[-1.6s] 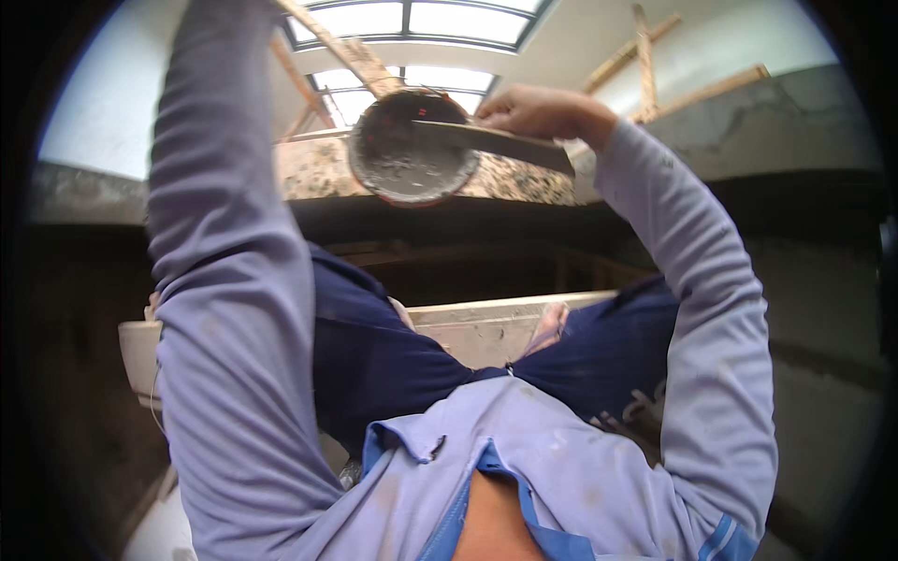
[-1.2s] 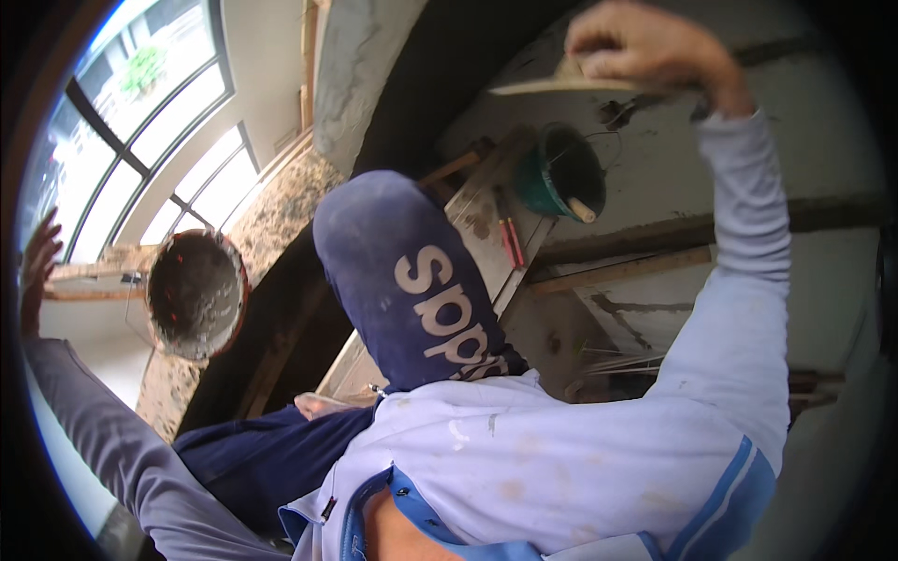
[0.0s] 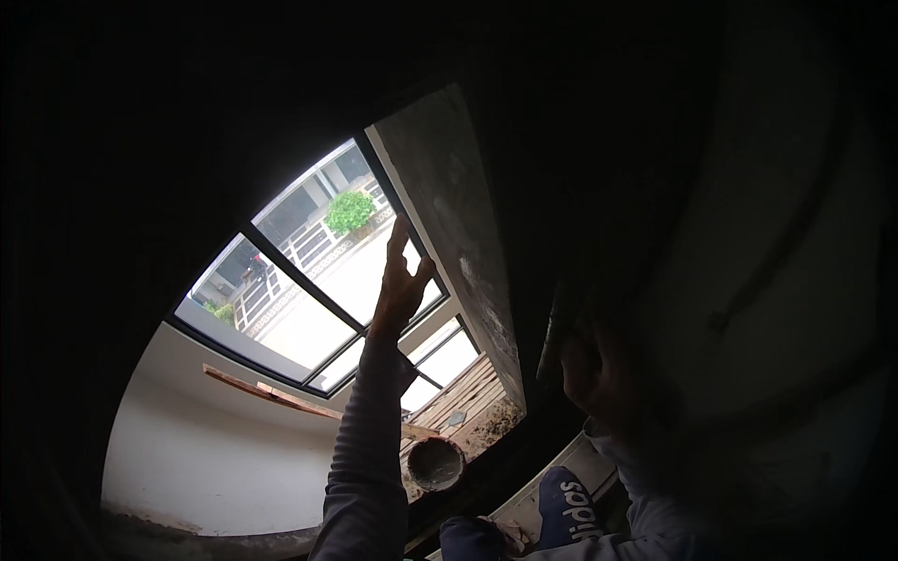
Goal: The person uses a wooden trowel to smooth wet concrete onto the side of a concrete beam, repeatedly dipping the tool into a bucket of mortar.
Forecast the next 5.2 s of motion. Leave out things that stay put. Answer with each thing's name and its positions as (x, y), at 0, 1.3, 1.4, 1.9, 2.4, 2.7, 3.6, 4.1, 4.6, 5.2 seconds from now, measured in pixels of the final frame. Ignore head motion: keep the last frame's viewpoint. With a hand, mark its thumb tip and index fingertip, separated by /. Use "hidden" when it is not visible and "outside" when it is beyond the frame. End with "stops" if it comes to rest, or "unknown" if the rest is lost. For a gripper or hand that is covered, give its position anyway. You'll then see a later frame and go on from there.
flat wooden trowel: (557, 330) (511, 239) (539, 272) (564, 328) (571, 339) (565, 307) (543, 209) (529, 273) (504, 322) (566, 331)
left hand: (430, 258)/(400, 221) outside outside outside (395, 551)/(396, 539) (441, 512)/(444, 494) (434, 517)/(442, 500) (432, 544)/(438, 525) (414, 537)/(420, 518) (381, 560)/(388, 542)
right hand: (575, 335)/(580, 303) (560, 265)/(570, 226) (558, 262)/(570, 223) (572, 304)/(580, 277) (579, 313)/(590, 285) (588, 342)/(606, 291) (613, 268)/(550, 185) (559, 310)/(568, 294) (519, 350)/(532, 330) (582, 337)/(593, 278)

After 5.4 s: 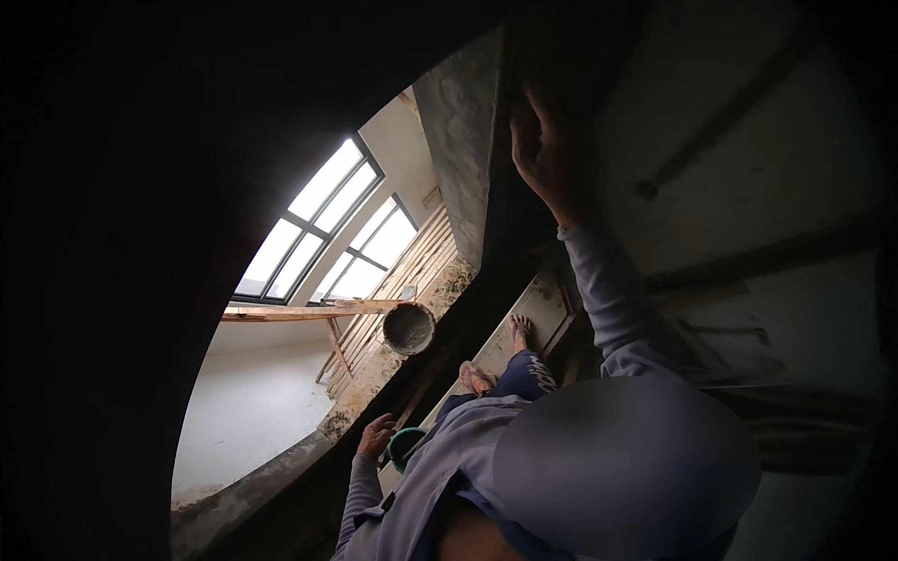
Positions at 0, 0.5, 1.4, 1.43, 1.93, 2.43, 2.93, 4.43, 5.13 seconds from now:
flat wooden trowel: (504, 112) (499, 145) (562, 282) (567, 292) (571, 291) (594, 293) (517, 170) (493, 163) (508, 201)
left hand: (392, 430)/(390, 414) (389, 430)/(386, 415) (425, 410)/(420, 396) (428, 412)/(423, 398) (460, 421)/(452, 402) (470, 424)/(464, 406) (424, 349)/(420, 342) unknown
right hand: (526, 119)/(529, 90) (521, 148)/(529, 122) (574, 282)/(579, 270) (578, 292)/(583, 282) (594, 302)/(600, 297) (597, 291)/(602, 287) (533, 182)/(549, 150) (506, 173)/(509, 152) (508, 204)/(508, 186)

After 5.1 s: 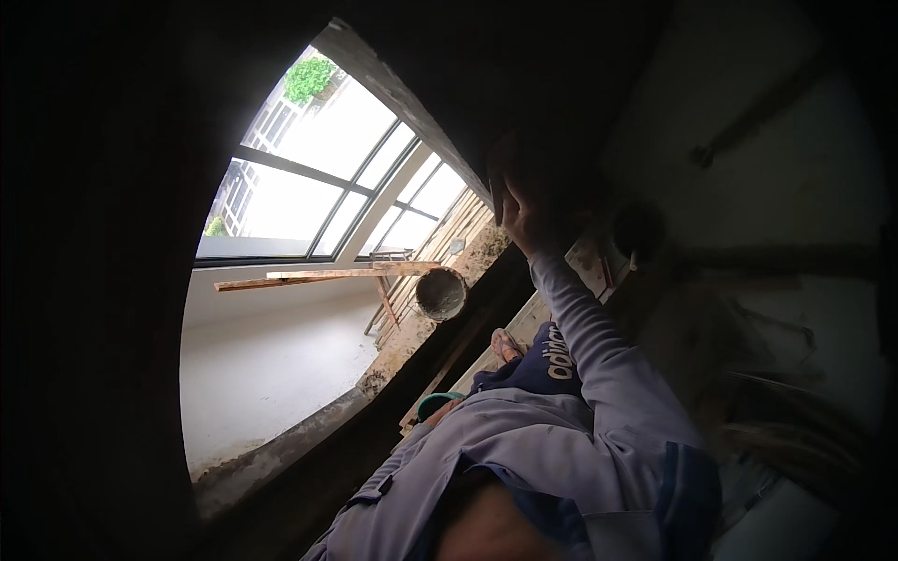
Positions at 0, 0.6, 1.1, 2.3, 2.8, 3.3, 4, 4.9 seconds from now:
flat wooden trowel: (498, 182) (513, 188) (466, 182) (388, 130) (395, 121) (435, 158) (494, 204) (495, 227)
right hand: (498, 186)/(497, 163) (514, 187)/(511, 160) (485, 166)/(493, 143) (426, 135)/(431, 100) (437, 131)/(440, 99) (470, 154)/(480, 128) (502, 171)/(509, 151) (502, 206)/(511, 187)

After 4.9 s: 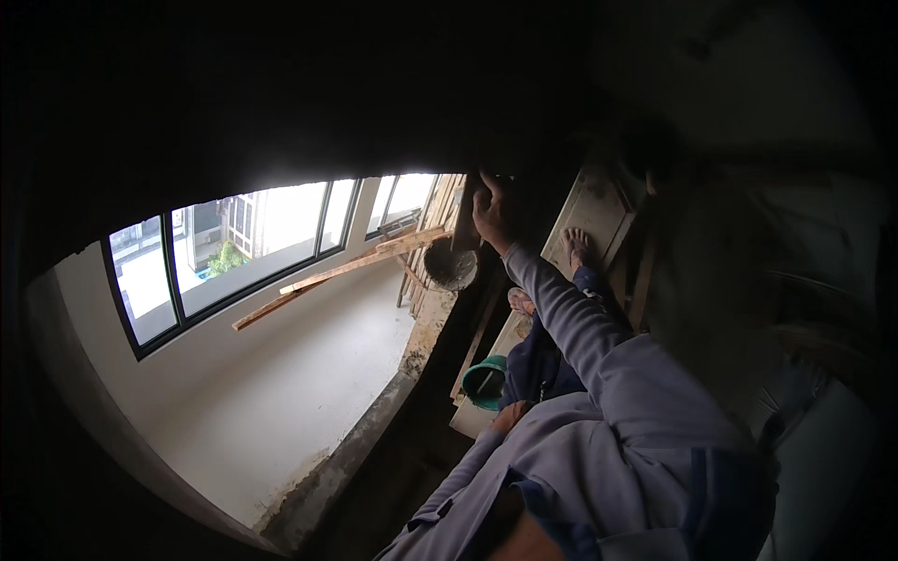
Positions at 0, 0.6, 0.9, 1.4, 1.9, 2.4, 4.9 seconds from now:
flat wooden trowel: (467, 213) (521, 188) (425, 153) (473, 133) (509, 154) (512, 182) (440, 254)
left hand: (534, 413)/(537, 400) (481, 319)/(485, 316) (370, 175)/(365, 160) (378, 157)/(369, 118) (369, 203)/(368, 178) (358, 236)/(359, 216) (333, 372)/(318, 363)
right hand: (469, 185)/(472, 156) (524, 182)/(532, 159) (465, 170)/(447, 156) (492, 135)/(481, 125) (508, 150)/(504, 141) (509, 171)/(503, 161) (436, 245)/(429, 250)

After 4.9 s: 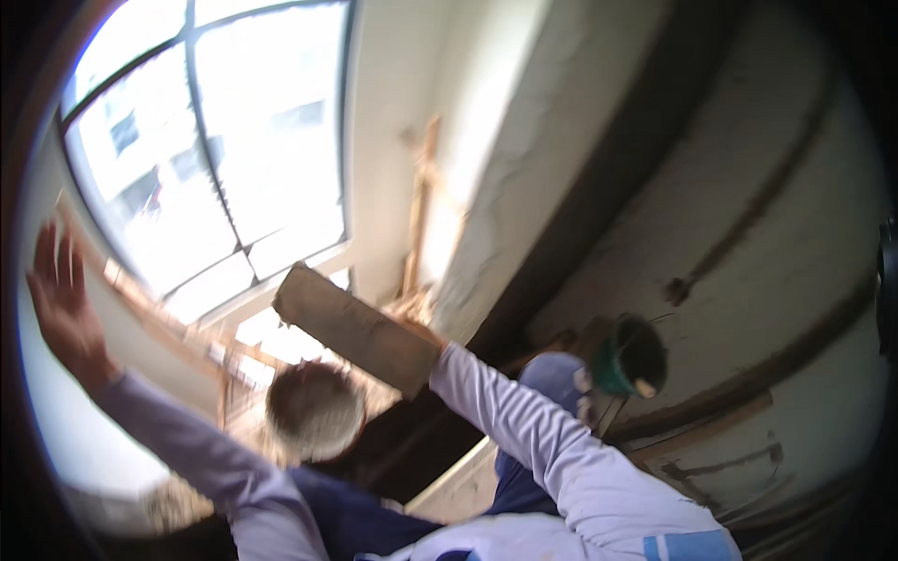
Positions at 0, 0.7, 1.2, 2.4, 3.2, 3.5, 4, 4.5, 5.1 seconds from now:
flat wooden trowel: (356, 330) (617, 126) (632, 111) (648, 18) (631, 41) (647, 42) (643, 69) (655, 46) (621, 69)
left hand: (39, 249)/(51, 206) (319, 174)/(323, 181) (347, 195)/(343, 201) (337, 219)/(338, 219) (344, 239)/(343, 240) (338, 237)/(336, 238) (349, 247)/(348, 247) (338, 249)/(338, 250) (348, 251)/(347, 251)
right hand: (365, 304)/(345, 308) (629, 138)/(637, 116) (643, 130)/(655, 106) (666, 19)/(673, 3) (649, 37)/(652, 18) (667, 21)/(671, 6) (642, 64)/(641, 45) (649, 43)/(643, 25) (632, 70)/(631, 45)

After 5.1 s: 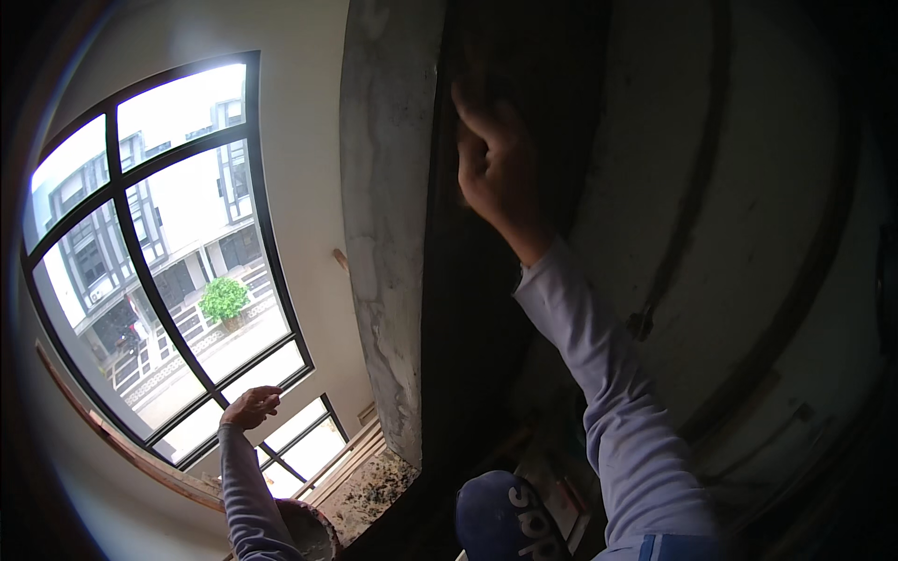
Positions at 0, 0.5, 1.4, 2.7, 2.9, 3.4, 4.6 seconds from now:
flat wooden trowel: (460, 133) (483, 77) (448, 313) (467, 175) (487, 175) (504, 114) (649, 381)
left hand: (276, 398)/(279, 395) (272, 402)/(275, 398) (269, 406)/(272, 403) (261, 409)/(265, 406) (267, 409)/(270, 407) (264, 411)/(267, 409) (263, 415)/(263, 412)
right hand: (476, 127)/(461, 95) (485, 80)/(472, 47) (454, 299)/(437, 267) (481, 178)/(469, 146) (502, 151)/(491, 109) (511, 99)/(498, 64) (641, 373)/(644, 361)

